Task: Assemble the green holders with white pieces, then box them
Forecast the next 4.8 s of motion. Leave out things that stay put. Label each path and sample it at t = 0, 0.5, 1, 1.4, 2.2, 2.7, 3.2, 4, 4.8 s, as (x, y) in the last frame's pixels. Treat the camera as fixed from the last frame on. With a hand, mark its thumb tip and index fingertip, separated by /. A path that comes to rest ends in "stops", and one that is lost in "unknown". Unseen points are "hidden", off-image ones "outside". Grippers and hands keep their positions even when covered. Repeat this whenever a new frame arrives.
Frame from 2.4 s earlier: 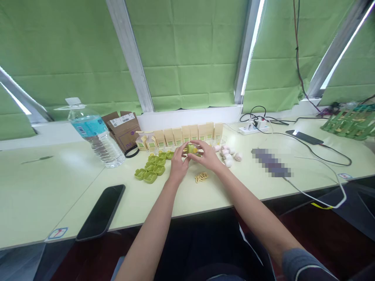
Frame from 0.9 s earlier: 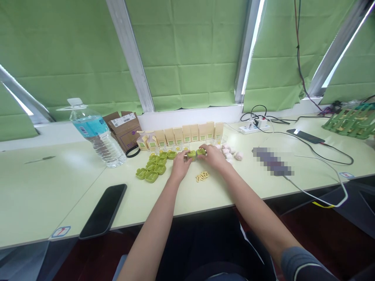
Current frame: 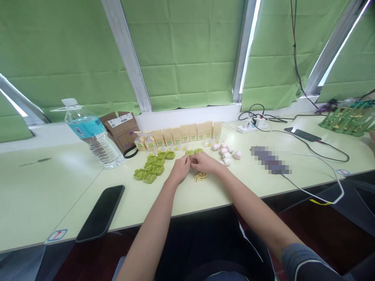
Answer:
green plastic holder: (170, 155) (170, 155) (170, 155) (170, 155) (170, 155) (170, 155) (170, 155) (177, 157) (181, 154)
left hand: (189, 158)/(189, 165) (188, 155)/(188, 162) (205, 172)/(202, 173) (206, 173)/(204, 174) (194, 156)/(194, 156) (189, 158)/(192, 150) (181, 155)/(183, 152) (181, 159)/(177, 150) (186, 156)/(182, 148)
right hand: (193, 165)/(194, 167) (194, 160)/(196, 163) (194, 152)/(195, 156) (194, 152)/(195, 156) (195, 151)/(195, 155) (188, 154)/(190, 157) stops

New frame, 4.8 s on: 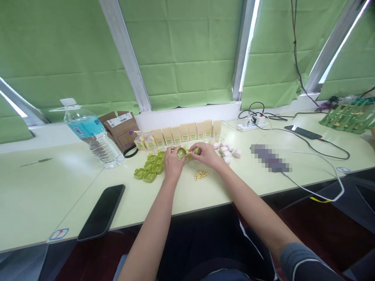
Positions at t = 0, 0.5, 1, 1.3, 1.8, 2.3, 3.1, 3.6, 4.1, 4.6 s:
green plastic holder: (181, 153) (184, 152) (188, 152) (189, 152) (189, 152) (189, 152) (190, 152) (189, 150) (191, 151) (192, 152)
left hand: (185, 155)/(182, 147) (188, 156)/(185, 145) (190, 157)/(188, 146) (191, 158)/(188, 148) (191, 158)/(188, 148) (192, 158)/(189, 148) (192, 157)/(189, 148) (190, 157)/(188, 147) (191, 158)/(192, 147) (191, 158)/(193, 147)

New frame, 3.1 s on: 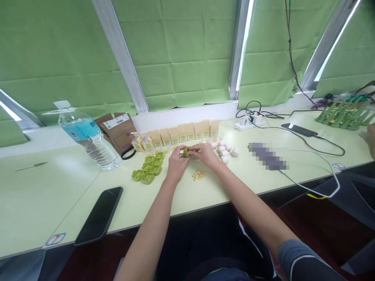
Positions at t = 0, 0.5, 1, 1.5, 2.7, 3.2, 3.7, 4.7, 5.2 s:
round white piece: hidden hidden hidden hidden hidden hidden hidden (191, 139) (192, 148)
right hand: (189, 153)/(186, 153) (187, 152)/(185, 147) (190, 151)/(188, 149) (191, 152)/(190, 151) (190, 152)/(188, 150) (190, 151)/(191, 151) (198, 144)/(197, 145) (191, 144)/(190, 136) (191, 152)/(189, 145)

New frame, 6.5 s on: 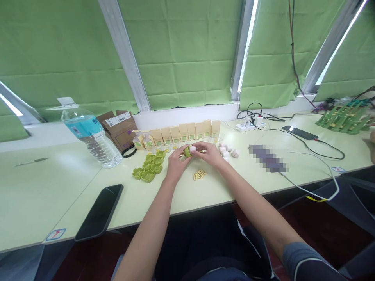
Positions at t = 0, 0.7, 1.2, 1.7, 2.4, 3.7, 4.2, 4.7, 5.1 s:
left hand: (192, 156)/(190, 146) (192, 152)/(190, 144) (191, 151)/(190, 145) (189, 150)/(189, 144) (190, 151)/(187, 145) (186, 150)/(188, 148) (187, 150)/(191, 149) (190, 151)/(189, 144) (192, 154)/(189, 146)

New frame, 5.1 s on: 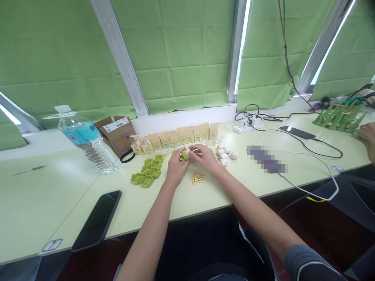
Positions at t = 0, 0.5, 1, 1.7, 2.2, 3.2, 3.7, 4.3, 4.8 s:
small clear lid: hidden hidden hidden (207, 145) (194, 147) (191, 152) (192, 152) (190, 153) (189, 150)
right hand: (190, 153)/(188, 149) (192, 155)/(185, 149) (205, 146)/(203, 141) (206, 147)/(205, 147) (193, 147)/(194, 145) (192, 158)/(190, 147) (192, 155)/(190, 148) (190, 154)/(190, 151) (191, 155)/(192, 148)

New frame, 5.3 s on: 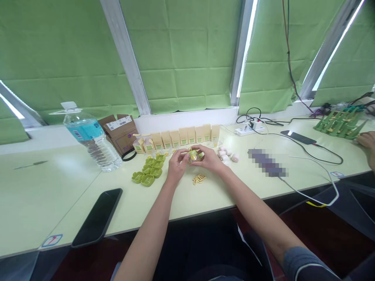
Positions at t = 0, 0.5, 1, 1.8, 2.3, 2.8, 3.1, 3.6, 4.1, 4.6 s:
green plastic holder: (193, 155) (193, 157) (192, 155) (178, 154) (180, 158) (183, 157) stops
small clear lid: (193, 154) (193, 155) (192, 154) (178, 153) (180, 156) (183, 155) stops
left hand: (189, 154)/(189, 152) (192, 157)/(188, 155) (192, 157)/(189, 153) (175, 159)/(176, 152) (177, 162)/(180, 155) (184, 161)/(184, 158) (182, 155)/(182, 158) (194, 165)/(196, 165) (190, 161)/(192, 161) (184, 162)/(186, 163)
right hand: (190, 165)/(190, 149) (189, 166)/(193, 153) (190, 163)/(192, 152) (199, 154)/(194, 151) (201, 157)/(198, 151) (204, 156)/(200, 149) (203, 151)/(201, 150) (198, 159)/(199, 163) (199, 161)/(196, 163) (202, 176)/(202, 172)

